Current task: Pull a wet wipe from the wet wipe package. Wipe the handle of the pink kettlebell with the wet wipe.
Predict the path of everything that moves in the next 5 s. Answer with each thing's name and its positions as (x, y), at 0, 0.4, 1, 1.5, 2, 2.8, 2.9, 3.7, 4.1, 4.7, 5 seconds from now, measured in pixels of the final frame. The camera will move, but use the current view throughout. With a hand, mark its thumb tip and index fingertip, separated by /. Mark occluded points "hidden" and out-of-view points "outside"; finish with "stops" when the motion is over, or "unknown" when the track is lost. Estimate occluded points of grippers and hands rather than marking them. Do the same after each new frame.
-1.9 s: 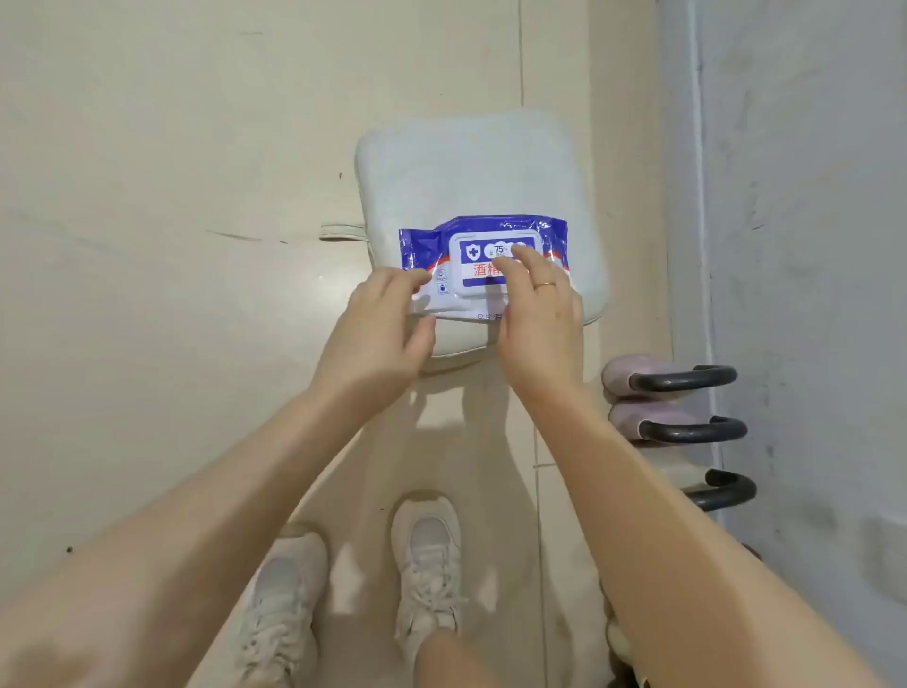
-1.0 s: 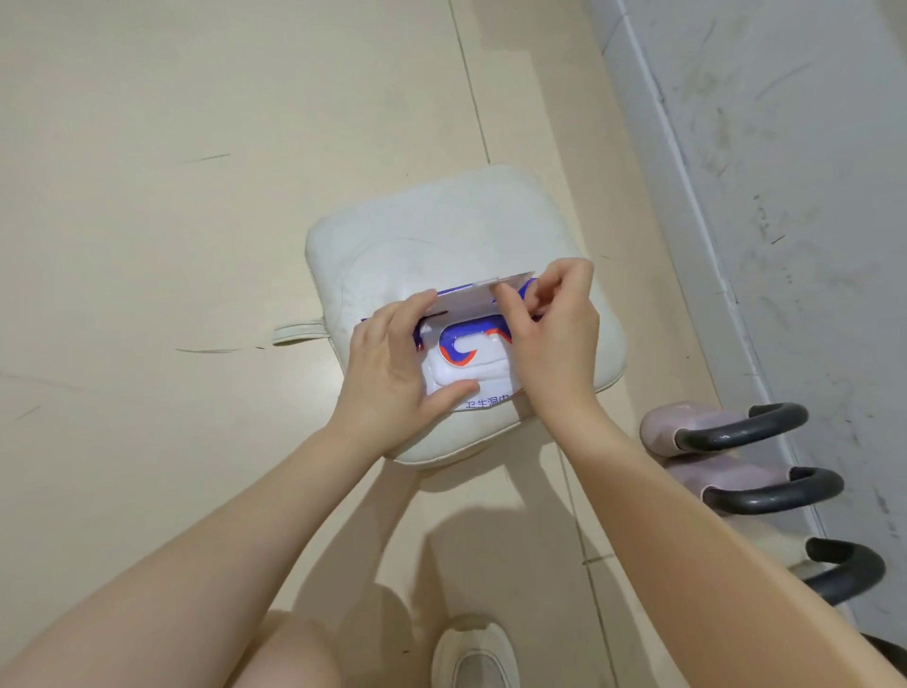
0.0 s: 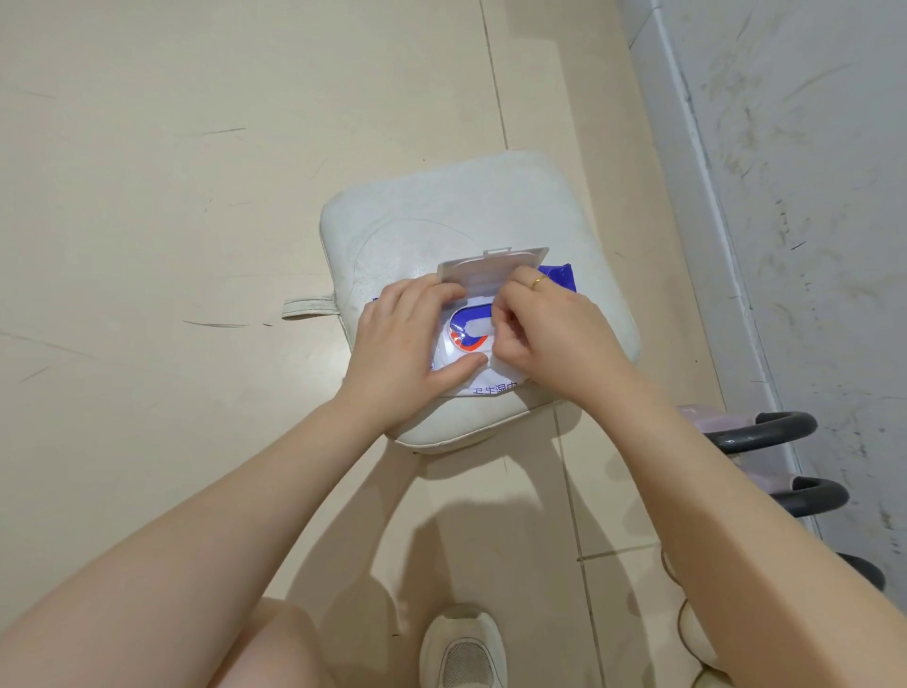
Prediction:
blue and white alcohol wet wipe package: (475, 331) (473, 329) (481, 328) (618, 355) stops
white wet wipe: (479, 328) (479, 329) (578, 306) (669, 450) (747, 572) (712, 477) (718, 475) (724, 459) (801, 479) (851, 445) (791, 442)
left hand: (483, 348)/(460, 291) (480, 349)/(474, 311) (473, 344)/(478, 320) (662, 461)/(647, 402) (741, 547)/(743, 550) (726, 467)/(705, 459) (709, 484)/(697, 458) (720, 425)/(724, 441) (742, 414)/(726, 413) (771, 445)/(761, 426) (769, 445)/(760, 428)
right hand: (506, 322)/(508, 324) (494, 326)/(493, 323) (596, 291)/(591, 289) (698, 392)/(650, 415) (734, 570)/(719, 521) (721, 466)/(708, 464) (739, 464)/(728, 466) (734, 439)/(700, 442) (901, 492)/(880, 497) (868, 421)/(849, 434) (827, 451)/(808, 442)

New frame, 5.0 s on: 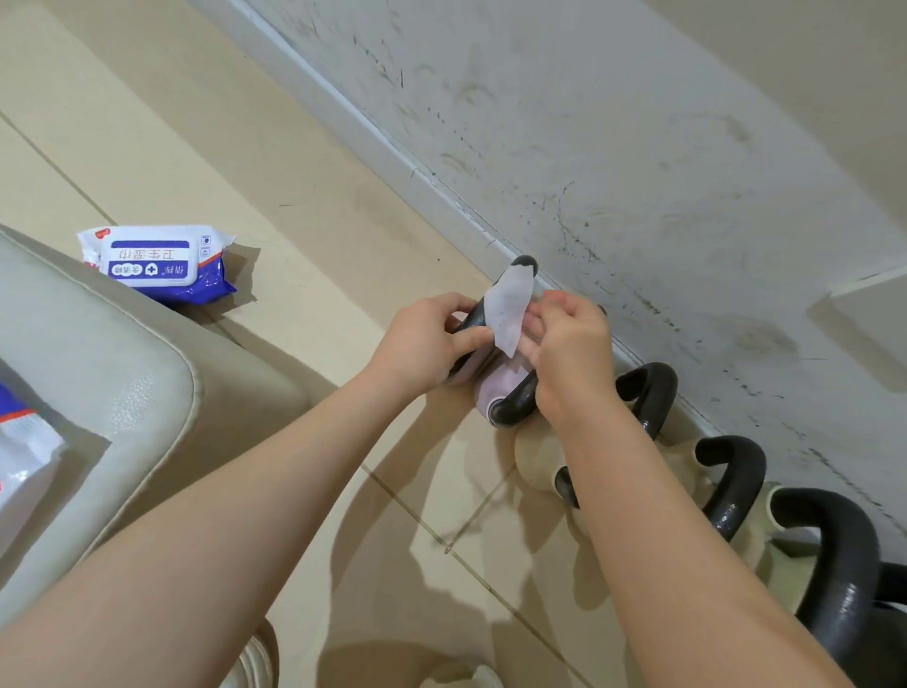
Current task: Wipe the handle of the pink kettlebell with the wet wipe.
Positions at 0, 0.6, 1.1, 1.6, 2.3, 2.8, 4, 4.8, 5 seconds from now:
white wet wipe: (510, 305) (506, 303) (527, 262) (471, 299) (491, 264) (506, 305) (473, 365) (424, 369) (447, 339)
pink kettlebell with black handle: (479, 319) (482, 314) (463, 323) (467, 343) (474, 330) (480, 314) (478, 318) (488, 302) (481, 307)
left hand: (493, 324)/(485, 306) (491, 329)/(481, 324) (471, 352)/(457, 364) (466, 380)/(459, 372) (473, 347)/(462, 354) (487, 331)/(475, 348) (440, 329)/(456, 349) (363, 273)/(398, 285) (375, 289)/(408, 293)
right hand: (548, 287)/(533, 287) (503, 268)/(488, 285) (504, 278)/(540, 255) (495, 278)/(496, 302) (506, 254)/(488, 271) (507, 284)/(487, 310) (444, 377)/(448, 378) (462, 366)/(462, 362) (464, 353)/(474, 319)

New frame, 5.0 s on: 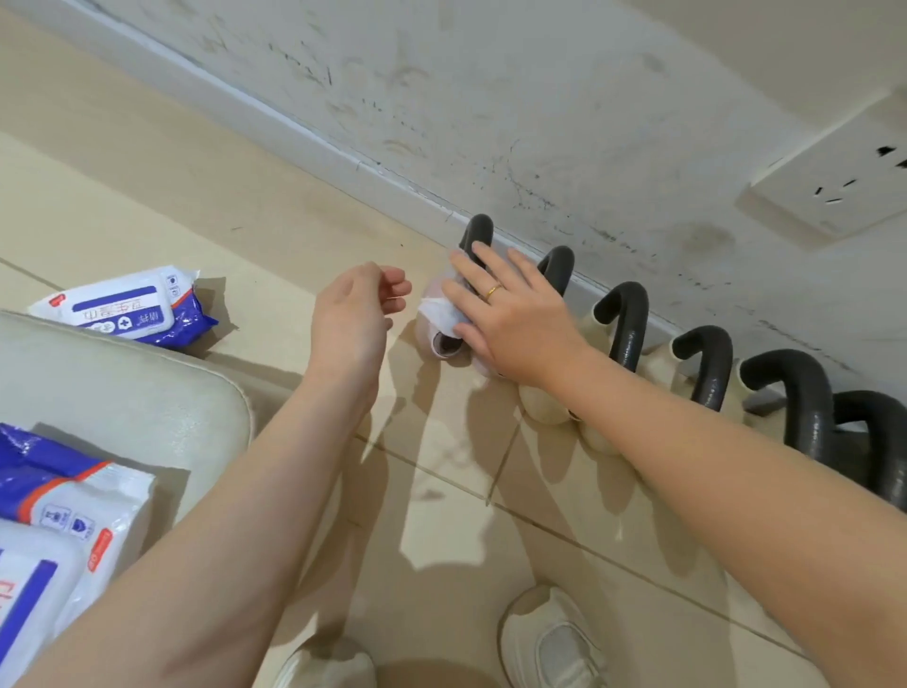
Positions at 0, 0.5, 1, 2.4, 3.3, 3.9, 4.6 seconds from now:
white wet wipe: (442, 311) (438, 298) (470, 247) (486, 237) (480, 225) (481, 237) (481, 250)
pink kettlebell with black handle: (461, 277) (456, 287) (459, 289) (454, 285) (465, 292) (445, 330) (448, 300)
left hand: (373, 278)/(404, 274) (393, 301)/(418, 309) (443, 317)/(456, 292) (450, 306)/(413, 279) (472, 328)/(450, 327) (451, 352)/(441, 349) (395, 316)/(392, 291)
right hand: (462, 318)/(461, 287) (448, 272)/(450, 268) (454, 271)/(450, 293) (467, 245)/(485, 225) (465, 223)/(471, 206) (431, 276)/(436, 300) (440, 319)/(454, 319)

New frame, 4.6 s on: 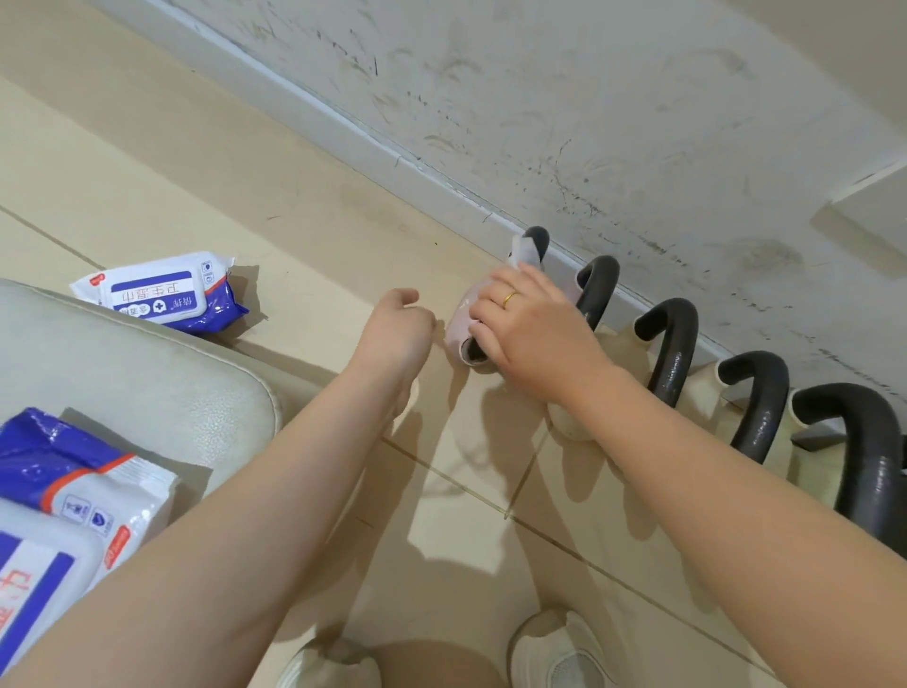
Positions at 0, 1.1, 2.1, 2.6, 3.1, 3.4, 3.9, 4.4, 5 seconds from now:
white wet wipe: (522, 255) (656, 320) (552, 330) (545, 310) (564, 300) (574, 293) (585, 305) (566, 361) (560, 341)
pink kettlebell with black handle: (482, 305) (527, 271) (504, 299) stops
pink kettlebell with black handle: (590, 294) (590, 294) (562, 364) (546, 368) (546, 364) (552, 362) (588, 326) (599, 332) (600, 321)
left hand: (426, 319)/(425, 292) (525, 299)/(549, 291) (543, 386)/(541, 390) (517, 408)/(521, 395) (510, 406)/(514, 390) (527, 397)/(525, 387) (562, 360)/(558, 372) (536, 336)/(564, 342) (469, 337)/(515, 356)
right hand: (473, 325)/(487, 325) (685, 323)/(668, 300) (581, 322)/(549, 308) (573, 339)/(548, 304) (566, 329)/(566, 268) (561, 306)/(574, 280) (570, 317)/(558, 304) (557, 364)/(574, 331) (540, 376)/(555, 338)

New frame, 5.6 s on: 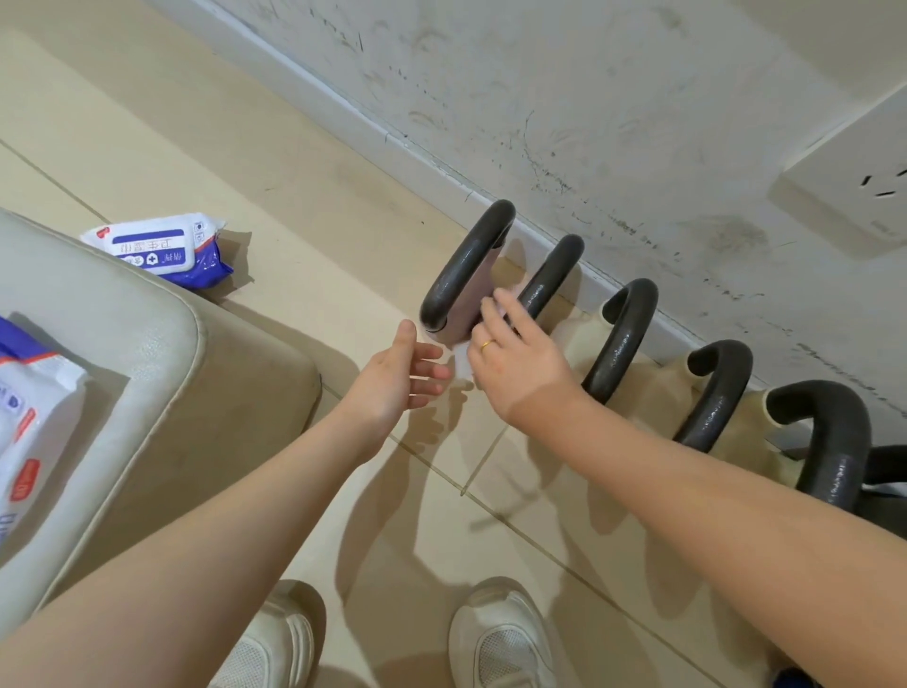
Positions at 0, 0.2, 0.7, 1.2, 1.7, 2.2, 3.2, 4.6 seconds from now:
white wet wipe: (466, 357) (498, 331) (498, 311) (513, 292) (531, 274) (550, 254) (521, 342) (560, 251)
pink kettlebell with black handle: (536, 291) (521, 308) (522, 311) (525, 311) (511, 310) (514, 307) (528, 297) (530, 300)
left hand: (403, 320)/(447, 351) (408, 316)/(448, 347) (477, 331)/(499, 324) (529, 321)/(521, 311) (508, 347)/(491, 359) (513, 346)/(499, 356) (493, 282)/(520, 308) (537, 325)/(538, 321)
right hand: (478, 366)/(491, 343) (513, 311)/(522, 301) (530, 315)/(499, 295) (544, 297)/(513, 271) (550, 283)/(523, 259) (550, 276)/(556, 231) (510, 342)/(506, 308) (539, 251)/(529, 269)

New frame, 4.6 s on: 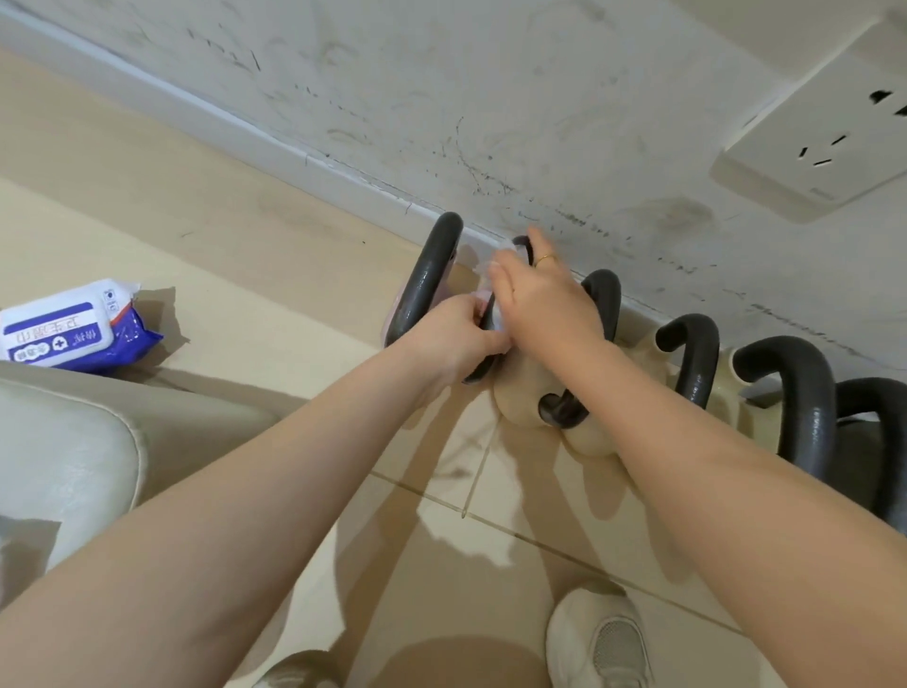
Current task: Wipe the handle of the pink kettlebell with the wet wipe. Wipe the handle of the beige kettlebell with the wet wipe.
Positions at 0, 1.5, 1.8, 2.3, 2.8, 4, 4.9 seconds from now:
white wet wipe: (516, 257) (479, 330) (571, 345) (668, 323) (582, 357) (568, 284) (564, 290)
beige kettlebell with black handle: (560, 376) (560, 376) (560, 376) (648, 375) (662, 401) (636, 375) (652, 373)
left hand: (509, 339)/(509, 334) (487, 362)/(500, 343) (494, 372)/(504, 298) (605, 370)/(580, 356) (585, 385)/(570, 360) (608, 352)/(595, 345) (591, 358)/(565, 367)
right hand: (495, 261)/(487, 279) (489, 326)/(471, 320) (595, 324)/(560, 311) (696, 319)/(662, 298) (595, 349)/(559, 340) (583, 266)/(596, 247) (598, 258)/(568, 260)

